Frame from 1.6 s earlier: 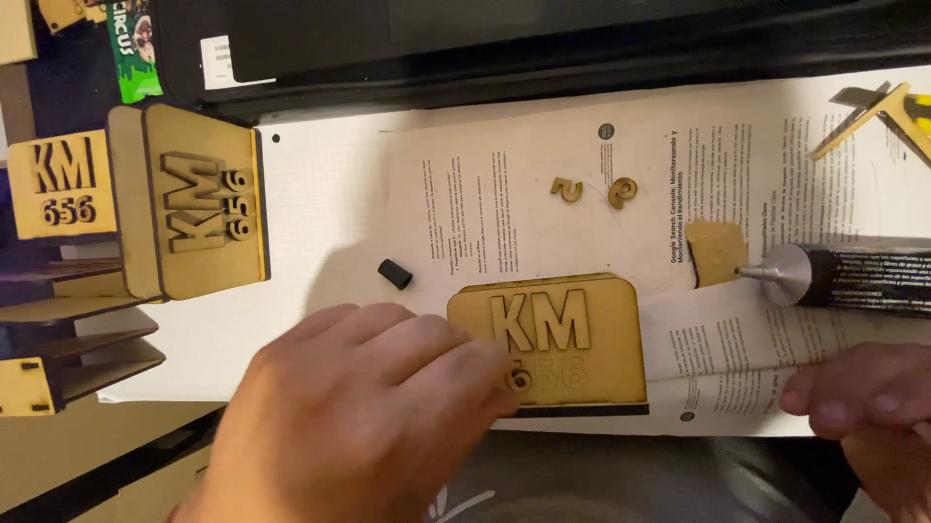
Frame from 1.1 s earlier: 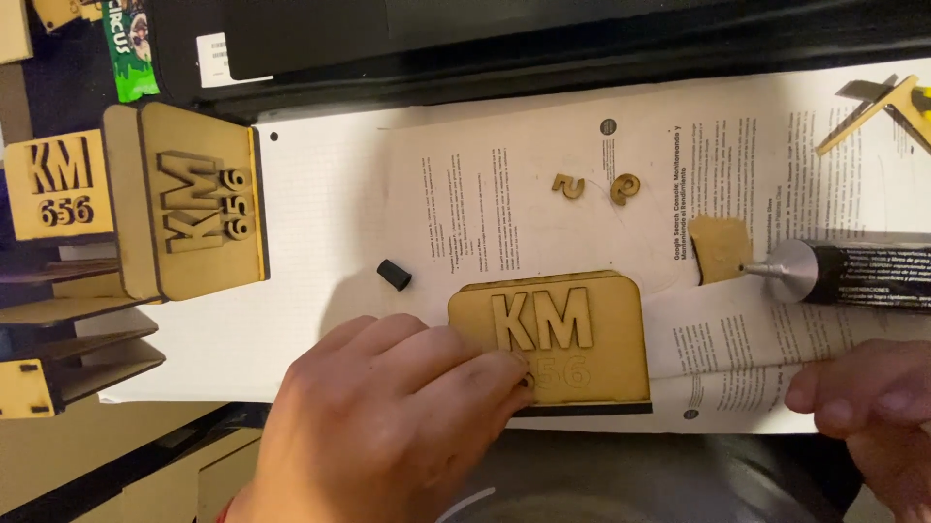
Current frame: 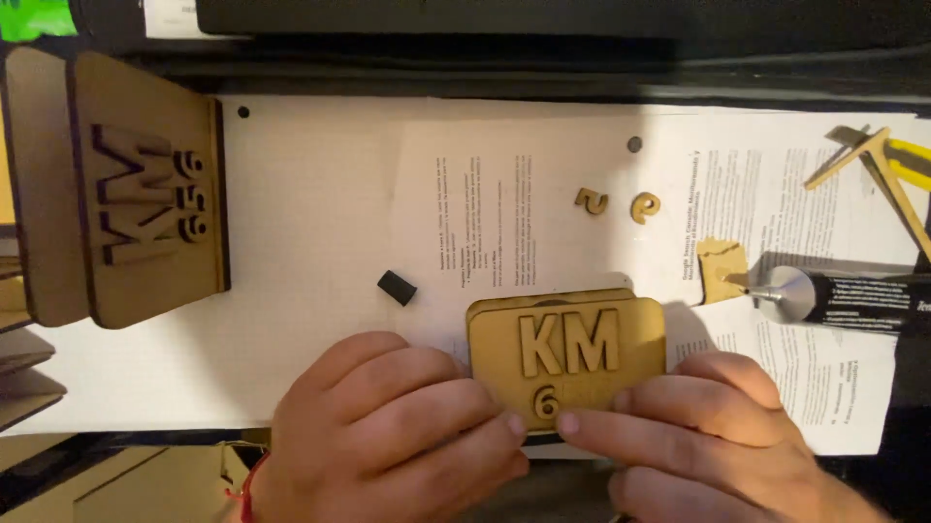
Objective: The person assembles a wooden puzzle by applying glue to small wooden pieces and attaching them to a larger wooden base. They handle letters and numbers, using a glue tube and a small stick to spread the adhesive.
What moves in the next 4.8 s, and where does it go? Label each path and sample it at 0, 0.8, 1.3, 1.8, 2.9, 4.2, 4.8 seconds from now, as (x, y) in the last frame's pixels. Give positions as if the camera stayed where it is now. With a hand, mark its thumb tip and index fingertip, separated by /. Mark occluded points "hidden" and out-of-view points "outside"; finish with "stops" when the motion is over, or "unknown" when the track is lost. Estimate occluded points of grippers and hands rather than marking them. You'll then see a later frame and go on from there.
left hand: (533, 467)/(514, 430) (522, 458)/(517, 410) (526, 452)/(517, 406) (526, 440)/(522, 408) (520, 446)/(517, 416) (515, 404)/(532, 412) (537, 430)/(544, 415)
right hand: (625, 500)/(624, 482) (615, 450)/(603, 483) (603, 455)/(593, 478) (606, 466)/(595, 474) (652, 447)/(650, 406) (653, 458)/(644, 408) (735, 474)/(697, 465)

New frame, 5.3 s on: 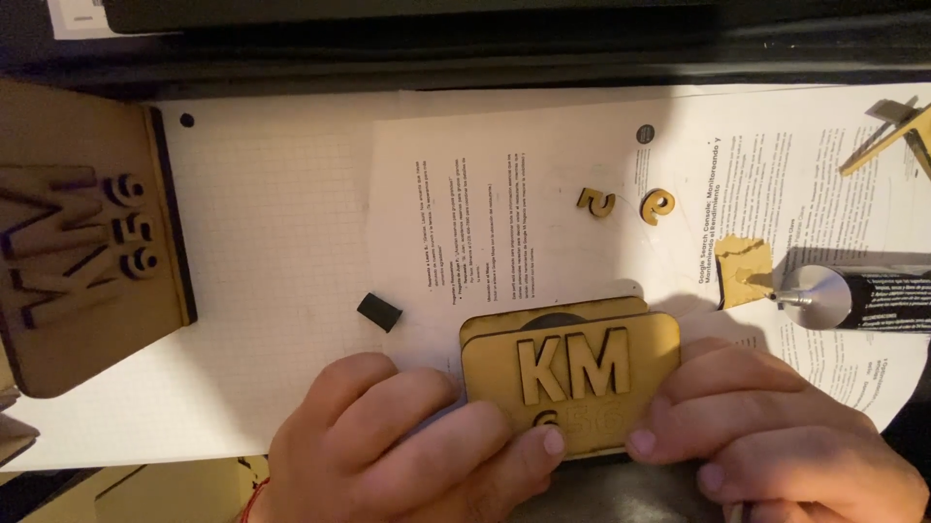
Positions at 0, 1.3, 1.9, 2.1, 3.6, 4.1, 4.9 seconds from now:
wooden number 5: (595, 203) (595, 203) (595, 203) (595, 203) (729, 330) outside hidden
thin wooden glue stick: hidden outside (840, 266) (825, 272) outside hidden hidden
left hand: (553, 438)/(543, 439) (552, 505)/(561, 464) outside outside (783, 522)/(846, 432) unknown
right hand: (765, 509)/(717, 482) outside outside/(872, 255) (898, 259)/(855, 251) outside unknown

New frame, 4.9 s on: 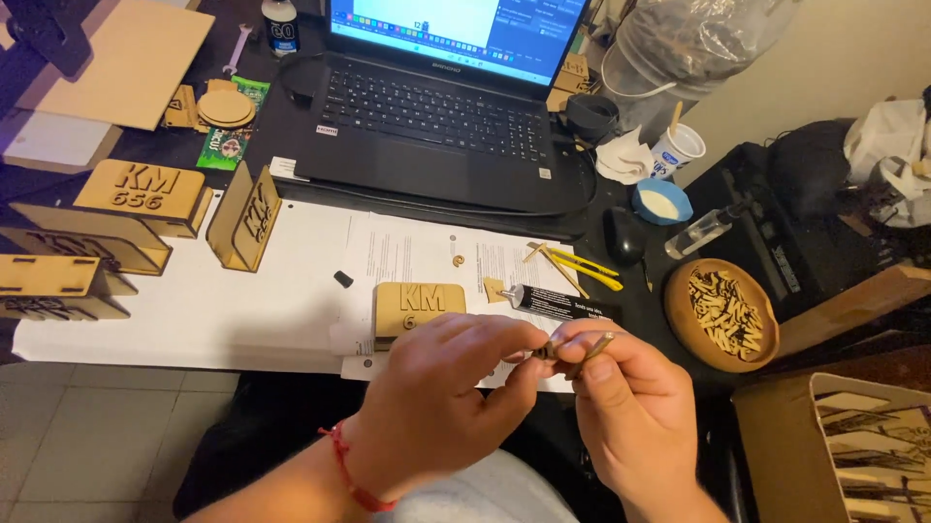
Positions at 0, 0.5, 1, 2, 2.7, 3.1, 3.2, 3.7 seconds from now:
thin wooden glue stick: (589, 354) (583, 361) (575, 364) (592, 373) (581, 374) (574, 369) stops
left hand: (535, 361)/(536, 342) (540, 360)/(542, 372) (544, 346)/(533, 377) (546, 377)/(557, 369) (547, 387)/(551, 350) (541, 379)/(553, 347) stops
right hand: (597, 363)/(570, 356) (593, 363)/(564, 358) (584, 362)/(557, 354) (597, 384)/(572, 366) (607, 385)/(583, 361) (602, 384)/(576, 361) stops

